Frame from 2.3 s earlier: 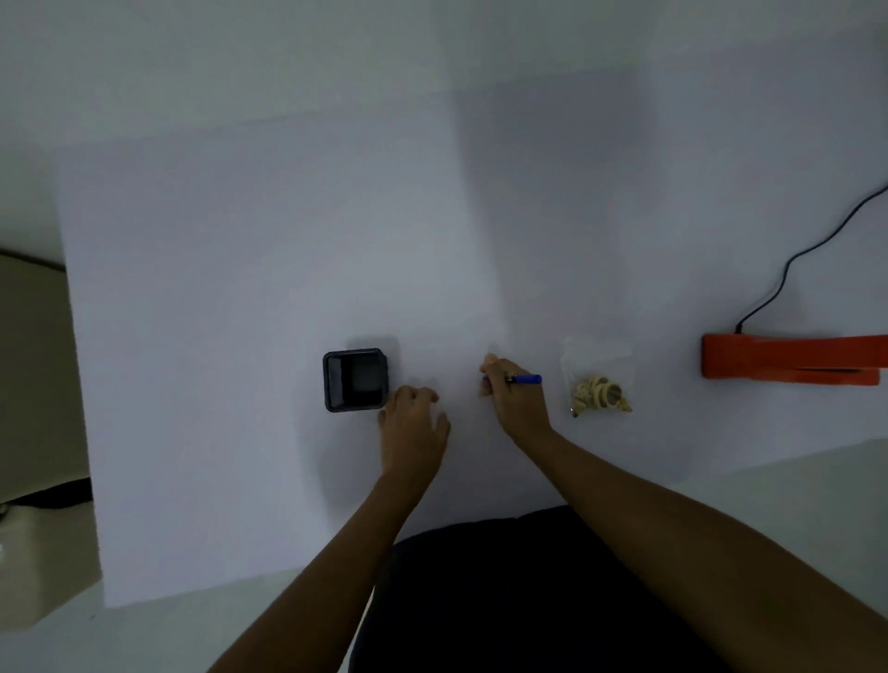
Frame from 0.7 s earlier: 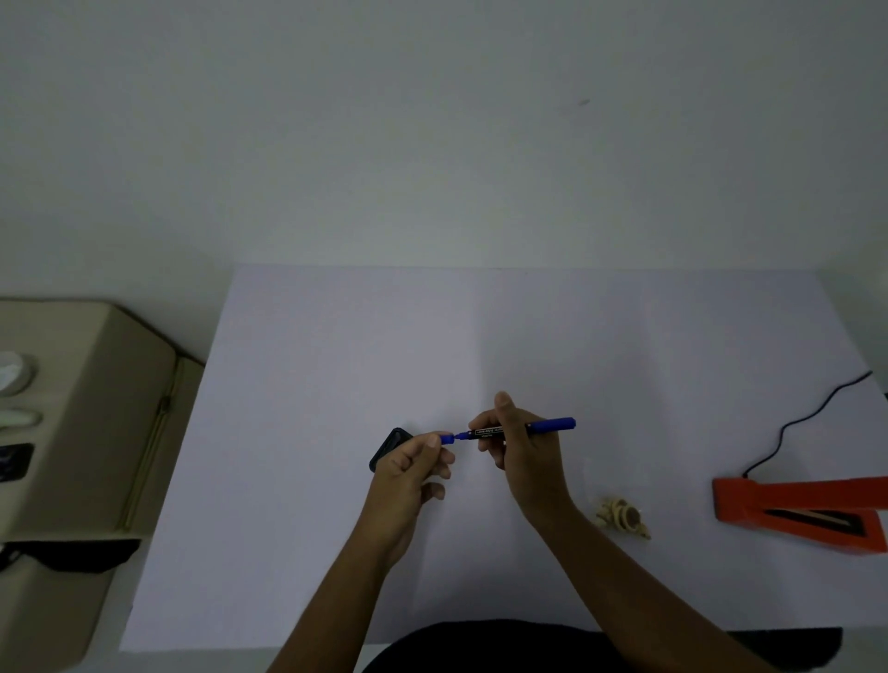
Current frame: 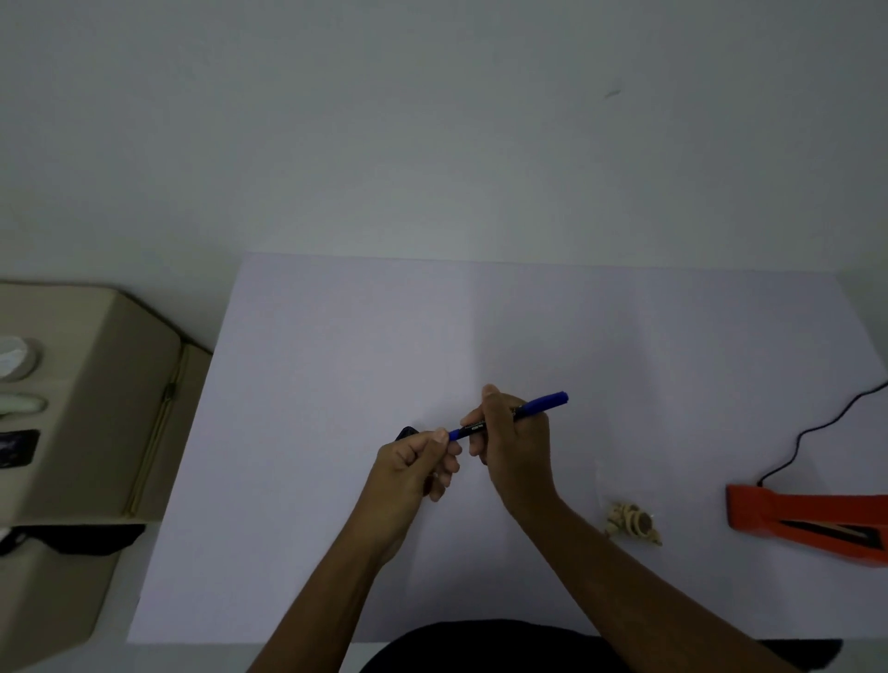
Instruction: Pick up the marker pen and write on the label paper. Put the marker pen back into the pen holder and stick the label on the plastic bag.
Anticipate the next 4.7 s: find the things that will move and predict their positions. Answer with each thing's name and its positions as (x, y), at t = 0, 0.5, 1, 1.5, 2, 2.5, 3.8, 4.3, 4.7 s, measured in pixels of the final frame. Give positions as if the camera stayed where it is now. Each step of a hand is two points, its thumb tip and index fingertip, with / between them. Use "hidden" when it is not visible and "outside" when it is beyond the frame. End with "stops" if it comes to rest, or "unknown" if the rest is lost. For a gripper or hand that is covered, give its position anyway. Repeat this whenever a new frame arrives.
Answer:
blue marker pen: (508, 416) (385, 441) (407, 441) (425, 441) (437, 356) stops
blue marker cap: (452, 436) (356, 433) (386, 398) (409, 369) (428, 346) stops
black mesh pen holder: (408, 436) (408, 436) (415, 462) (433, 437) (447, 367) stops
white label sticker: hidden hidden (532, 504) (532, 504) (532, 504) (532, 504) (532, 504) (531, 504) (537, 463)
left hand: (440, 431)/(464, 454) (342, 420)/(340, 446) (384, 449)/(372, 457) (409, 409)/(414, 447) (436, 347)/(438, 375) (491, 433)/(488, 427) (543, 501)/(539, 508) (540, 492)/(545, 503) (557, 466)/(558, 454)
right hand: (489, 390)/(467, 426) (471, 408)/(462, 430) (431, 468)/(432, 479) (449, 434)/(451, 437) (471, 375)/(467, 367) (543, 476)/(536, 468) (575, 517)/(559, 501) (559, 508)/(549, 493) (577, 467)/(569, 449)

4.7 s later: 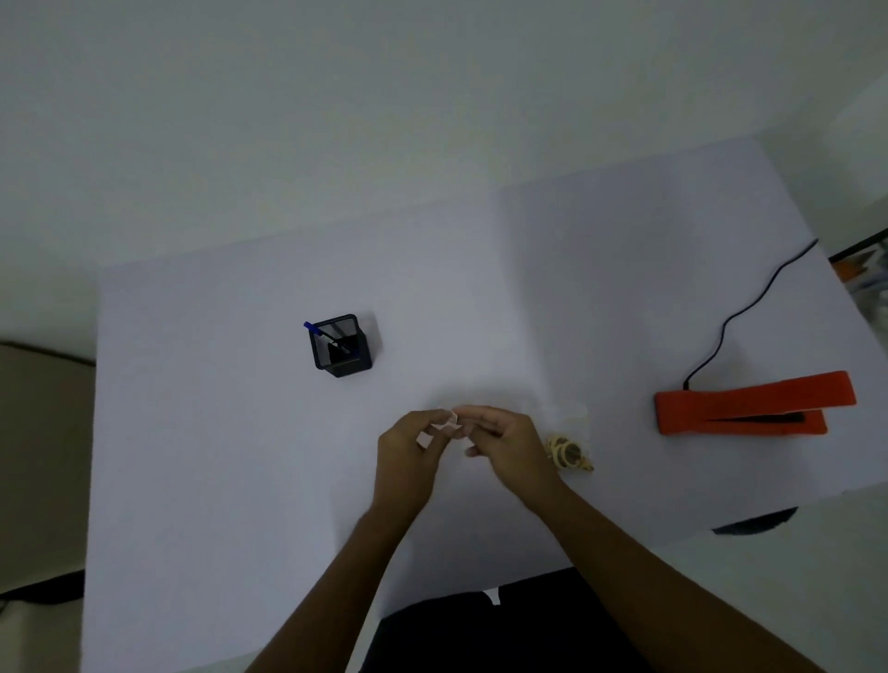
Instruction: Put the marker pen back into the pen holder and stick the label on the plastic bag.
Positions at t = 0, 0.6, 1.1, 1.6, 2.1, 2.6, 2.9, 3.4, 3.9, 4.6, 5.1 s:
white label sticker: (448, 422) (403, 381) (398, 382) (403, 380) (377, 437) (402, 455) (448, 435) (540, 437) (546, 422) (548, 415) (554, 413)
white label backing paper: hidden hidden hidden hidden (424, 456) (435, 474) stops
left hand: (449, 430)/(449, 416) (381, 421)/(382, 385) (366, 429)/(373, 392) (371, 415)/(383, 386) (354, 446)/(367, 447) (397, 466)/(400, 465) (455, 468)/(456, 453) (541, 460)/(546, 444) (541, 430)/(536, 425) (542, 414)/(542, 422) (545, 410)/(545, 420)
right hand: (468, 426)/(453, 411) (414, 402)/(394, 386) (401, 408)/(386, 390) (400, 403)/(386, 404) (432, 469)/(431, 474) (452, 471)/(442, 478) (469, 456)/(454, 457) (555, 445)/(545, 449) (566, 421)/(563, 426) (557, 417)/(562, 426) (559, 417)/(577, 433)

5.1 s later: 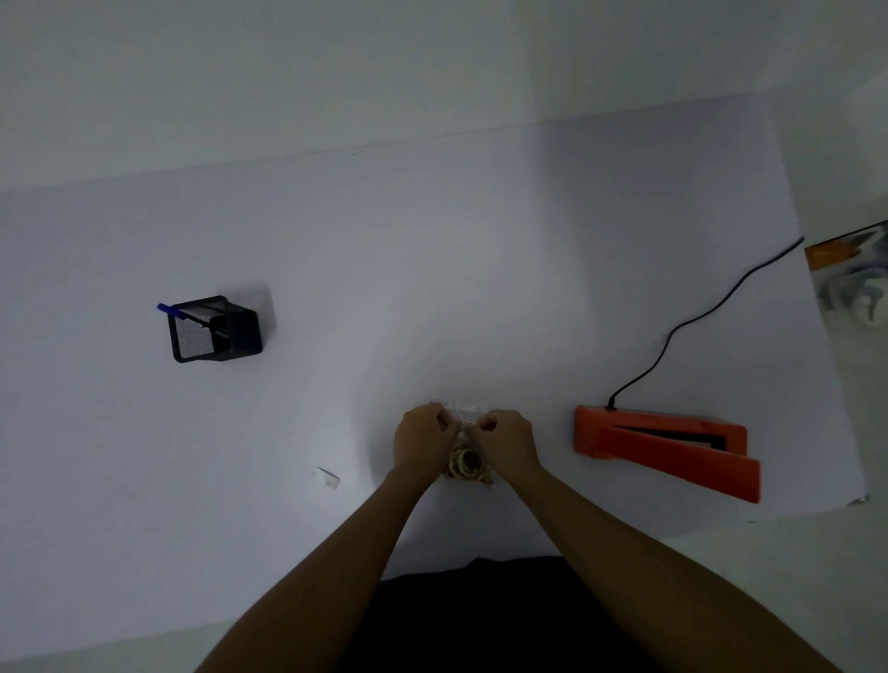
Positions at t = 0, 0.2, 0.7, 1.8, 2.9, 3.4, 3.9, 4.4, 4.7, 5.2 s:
white label sticker: (468, 418) (468, 417) (469, 417) (463, 420) (404, 284) stops
clear plastic bag of wooden rings: (468, 455) (468, 455) (468, 455) (464, 455) (409, 313) stops
orange heat sealer: (669, 447) (669, 447) (669, 447) (669, 447) (669, 447) (669, 447) (669, 447) (681, 456) (665, 430) (688, 363)
left hand: (453, 420)/(450, 431) (454, 420)/(450, 429) (451, 419)/(437, 433) (440, 422)/(446, 413) (372, 319)/(363, 307) (388, 326)/(371, 319) (512, 425)/(503, 418) (647, 474)/(607, 452) (681, 452)/(625, 439) (715, 381)/(650, 381)
right hand: (469, 427)/(485, 446) (474, 429)/(484, 440) (480, 427)/(498, 441) (480, 421)/(491, 443) (437, 322)/(431, 311) (454, 337)/(449, 328) (533, 473)/(525, 465) (682, 517)/(676, 502) (725, 503)/(720, 471) (757, 408)/(772, 365)

